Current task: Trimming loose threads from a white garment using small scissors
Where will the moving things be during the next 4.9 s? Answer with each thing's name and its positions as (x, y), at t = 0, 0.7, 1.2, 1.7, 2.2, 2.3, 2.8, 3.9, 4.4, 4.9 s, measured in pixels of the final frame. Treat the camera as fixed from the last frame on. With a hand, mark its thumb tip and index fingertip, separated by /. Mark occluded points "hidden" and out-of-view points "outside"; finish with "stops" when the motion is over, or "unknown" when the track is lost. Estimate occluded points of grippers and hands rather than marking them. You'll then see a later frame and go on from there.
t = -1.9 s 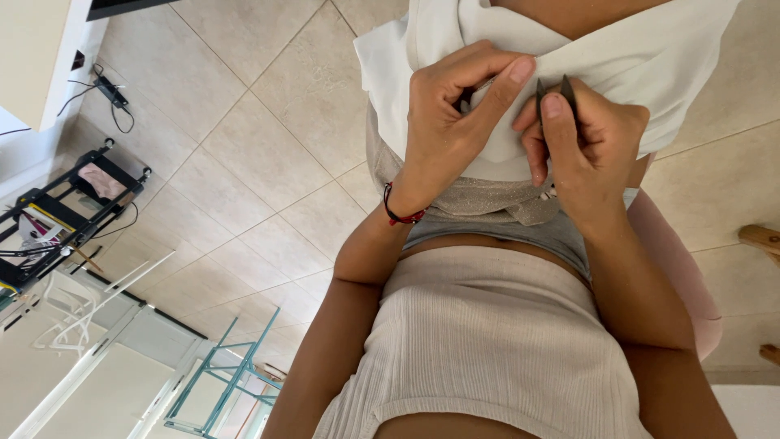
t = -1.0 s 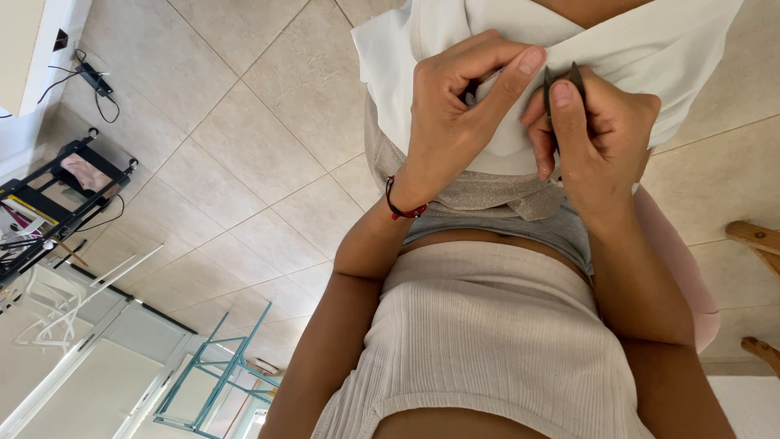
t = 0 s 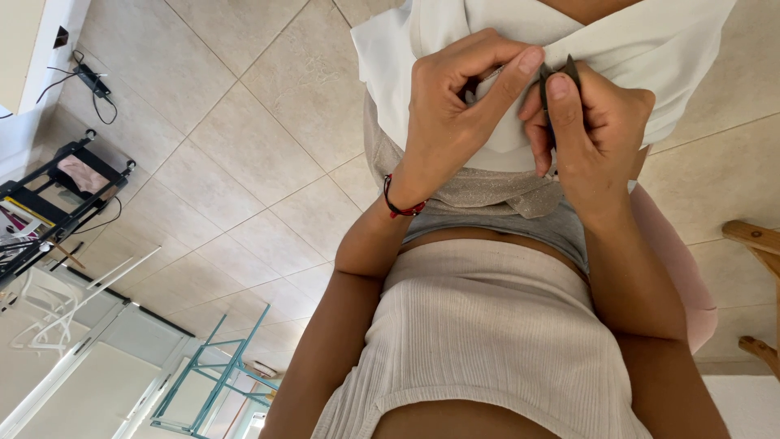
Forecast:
white garment: (531, 76) (528, 80) (523, 84) (533, 83) (541, 99) (547, 104) (548, 101) (552, 116) (549, 111) (572, 153)
small black thread scissors: (557, 98) (557, 99) (552, 104) (595, 92) (615, 111) (635, 117) (718, 66) (662, 104) (779, 205) outside
left hand: (535, 56)/(538, 80) (524, 57)/(517, 94) (524, 57)/(514, 98) (525, 57)/(513, 94) (544, 77)/(540, 82) (550, 81)/(547, 81) (588, 56)/(581, 62) (581, 76)/(594, 80) (575, 161)/(493, 156) (516, 285)/(568, 283)
right hand: (557, 73)/(530, 119) (560, 73)/(530, 120) (548, 79)/(525, 130) (624, 63)/(565, 99) (567, 45)/(570, 58) (602, 46)/(596, 66) (692, 19)/(687, 37) (606, 70)/(594, 77) outside outside

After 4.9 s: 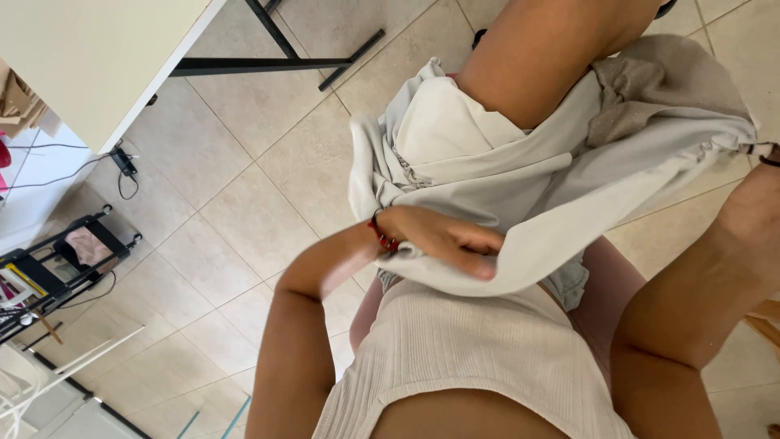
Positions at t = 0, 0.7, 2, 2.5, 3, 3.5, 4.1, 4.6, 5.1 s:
white garment: (524, 183) (471, 173) (509, 145) (499, 154) (499, 140) (504, 123) (478, 120) (474, 117) (469, 119)
small black thread scissors: (771, 156) (745, 167) (769, 53) outside (712, 38) (604, 53) (525, 88) (523, 83) (518, 84)
left hand: (487, 274)/(529, 273) (594, 157)/(583, 130) (455, 96)/(462, 104) (438, 156)/(430, 174) (486, 84)/(467, 71) (502, 51)/(515, 60) (491, 46)/(502, 69) (486, 42)/(498, 68) (485, 42)/(497, 74)
right hand: (720, 35)/(704, 17) (707, 129)/(696, 131) (749, 10)/(722, 29) outside/(759, 6) outside/(655, 12) (610, 37)/(583, 57) (524, 64)/(502, 102) (526, 60)/(505, 99) (520, 61)/(502, 105)

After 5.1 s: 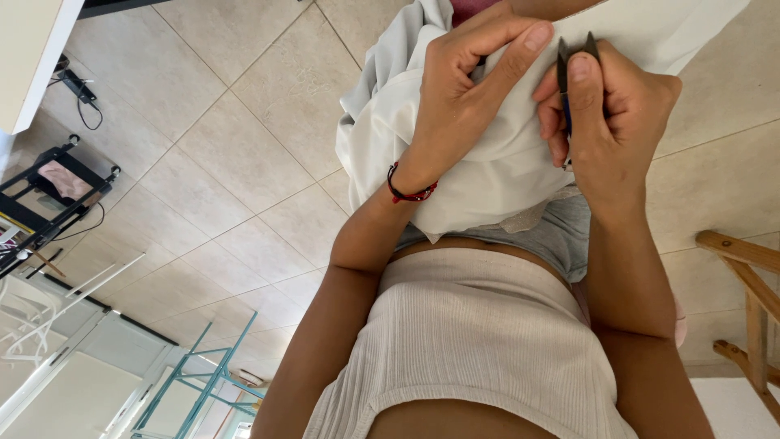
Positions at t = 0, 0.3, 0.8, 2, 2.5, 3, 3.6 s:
white garment: (502, 137) (500, 140) (497, 141) (509, 152) (498, 168) (513, 167) (497, 168)
small black thread scissors: (574, 77) (570, 82) (565, 84) (626, 87) (657, 75) (653, 124) (725, 87)
left hand: (542, 30)/(549, 70) (538, 33)/(545, 70) (532, 34)/(539, 71) (557, 56)/(554, 66) (547, 83)/(544, 96) (556, 117)/(550, 123) (480, 127)/(455, 140)
right hand: (584, 49)/(544, 99) (574, 53)/(539, 102) (573, 52)/(539, 101) (601, 33)/(592, 46) (635, 35)/(631, 53) (635, 91)/(629, 94) (676, 49)/(676, 68)

